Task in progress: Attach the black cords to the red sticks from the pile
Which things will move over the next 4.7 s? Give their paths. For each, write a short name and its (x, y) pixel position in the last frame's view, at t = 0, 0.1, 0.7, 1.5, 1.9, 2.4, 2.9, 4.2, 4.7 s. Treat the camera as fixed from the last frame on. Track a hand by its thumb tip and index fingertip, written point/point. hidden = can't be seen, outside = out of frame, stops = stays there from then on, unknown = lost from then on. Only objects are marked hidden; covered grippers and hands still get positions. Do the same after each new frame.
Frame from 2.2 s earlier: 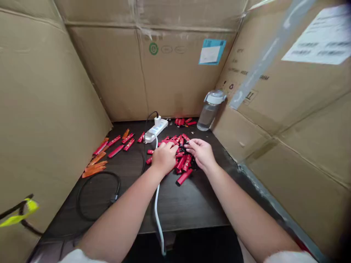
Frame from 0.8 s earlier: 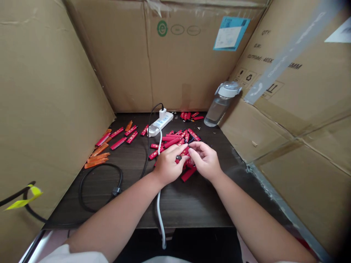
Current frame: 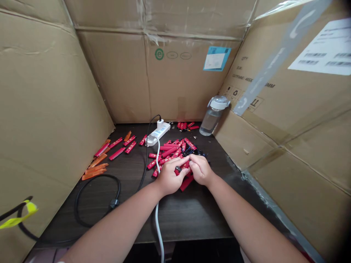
red stick: (185, 164) (186, 164) (179, 157) (181, 157) (181, 157) (178, 159) (179, 163) hidden hidden
left hand: (188, 169)/(190, 158) (187, 168)/(190, 157) (181, 161)/(181, 149) (184, 162)/(184, 152) (186, 162)/(182, 153) (184, 161)/(183, 156) (184, 165)/(189, 164) (172, 161)/(179, 154) (174, 162)/(176, 146)
right hand: (190, 162)/(192, 169) (190, 161)/(193, 168) (188, 149)/(189, 157) (185, 151)/(180, 151) (185, 153)/(182, 150) (185, 161)/(185, 159) (185, 167)/(183, 166) (194, 145)/(196, 148) (188, 152)/(189, 150)

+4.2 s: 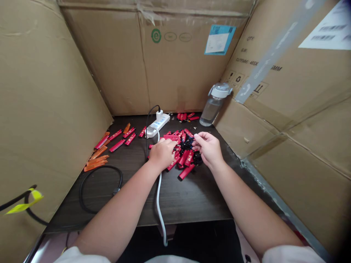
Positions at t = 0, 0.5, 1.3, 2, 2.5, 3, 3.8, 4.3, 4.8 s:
red stick: hidden hidden (189, 144) (184, 149) (185, 153) (184, 157) (174, 150) (182, 154) (181, 151)
left hand: (172, 151)/(179, 145) (173, 152)/(175, 136) (180, 149)/(176, 144) (186, 151)/(186, 158) (189, 158)/(188, 166) (185, 161)/(186, 150) (185, 151)/(180, 160) (192, 162)/(185, 168) (188, 154)/(187, 155)
right hand: (193, 135)/(196, 138) (188, 141)/(188, 140) (197, 142)/(194, 139) (190, 146)/(185, 144) (189, 150)/(188, 156) (187, 152)/(187, 158) (185, 145)/(188, 151) (189, 146)/(185, 151) (186, 144)/(183, 141)

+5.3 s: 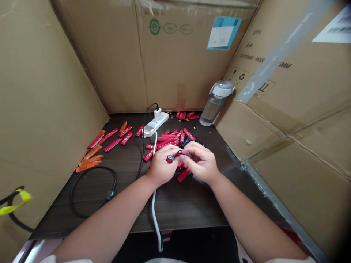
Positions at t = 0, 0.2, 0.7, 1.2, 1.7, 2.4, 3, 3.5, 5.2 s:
red stick: hidden hidden hidden hidden hidden (177, 155) (183, 155) (185, 157) (180, 149)
left hand: (186, 156)/(188, 155) (182, 157)/(187, 158) (181, 161)/(184, 164) (175, 150)/(178, 145) (181, 141)/(180, 140) (183, 154)/(183, 146) (185, 159)/(187, 146) (186, 162)/(191, 146) unknown
right hand: (182, 156)/(181, 156) (181, 157)/(183, 160) (182, 163)/(187, 163) (192, 135)/(196, 137) (191, 138)/(191, 140) (182, 153)/(179, 150) (186, 152)/(186, 158) (189, 149)/(191, 158) (185, 152)/(185, 150)

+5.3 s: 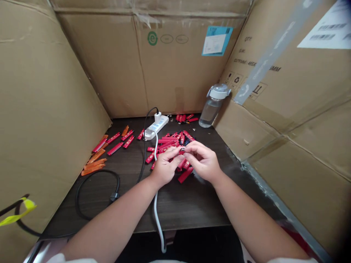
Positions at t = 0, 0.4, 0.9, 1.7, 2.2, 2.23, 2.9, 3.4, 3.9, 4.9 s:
red stick: hidden hidden hidden hidden (172, 161) (172, 159) (179, 153) (183, 156) (185, 155) (174, 153)
right hand: (185, 154)/(184, 153) (186, 158)/(188, 160) (186, 159)/(190, 161) (190, 138)/(193, 139) (176, 159)/(176, 155) (174, 162)/(175, 156) (181, 151)/(180, 153) (186, 153)/(184, 160) (190, 149)/(188, 156) unknown

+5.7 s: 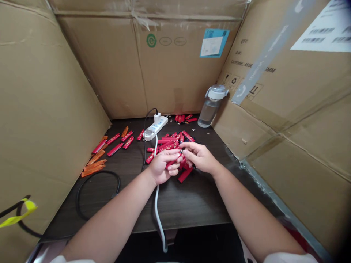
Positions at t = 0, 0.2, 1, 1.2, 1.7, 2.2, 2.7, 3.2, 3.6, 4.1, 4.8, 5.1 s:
red stick: (174, 160) (175, 160) (178, 155) (179, 157) (181, 158) (183, 160) hidden hidden hidden hidden hidden hidden
left hand: (181, 156)/(182, 154) (182, 155)/(184, 149) (188, 159)/(183, 154) (187, 161)/(183, 156) (189, 164)/(186, 158) (188, 164)/(187, 160) (183, 158)/(183, 152) (183, 160)/(182, 153) (175, 152)/(175, 146) (128, 140)/(122, 129) (113, 144)/(109, 140) (118, 138)/(115, 135)
right hand: (182, 152)/(179, 150) (185, 147)/(181, 145) (182, 157)/(185, 159) (183, 158)/(187, 160) (185, 161)/(190, 164) (192, 154)/(195, 156) (193, 142)/(194, 145) (193, 144)/(194, 146) (194, 143)/(194, 145) (192, 145)/(193, 147) (190, 148)/(190, 150) (190, 148)/(191, 149)

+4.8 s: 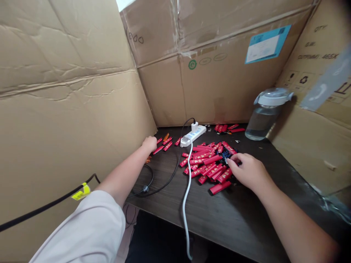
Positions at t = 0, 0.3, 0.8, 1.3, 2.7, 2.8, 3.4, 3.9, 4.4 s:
bunch of red sticks: (162, 145) (161, 144) (163, 143) (165, 144) hidden hidden (173, 141) (178, 139) (170, 125)
left hand: (157, 146)/(155, 142) (161, 142)/(159, 139) (161, 140)/(159, 138) (165, 148)/(163, 145) (174, 144)/(172, 140) (173, 143)/(172, 140) (179, 138)/(177, 137) (180, 144)/(177, 138) (170, 129)/(166, 125)

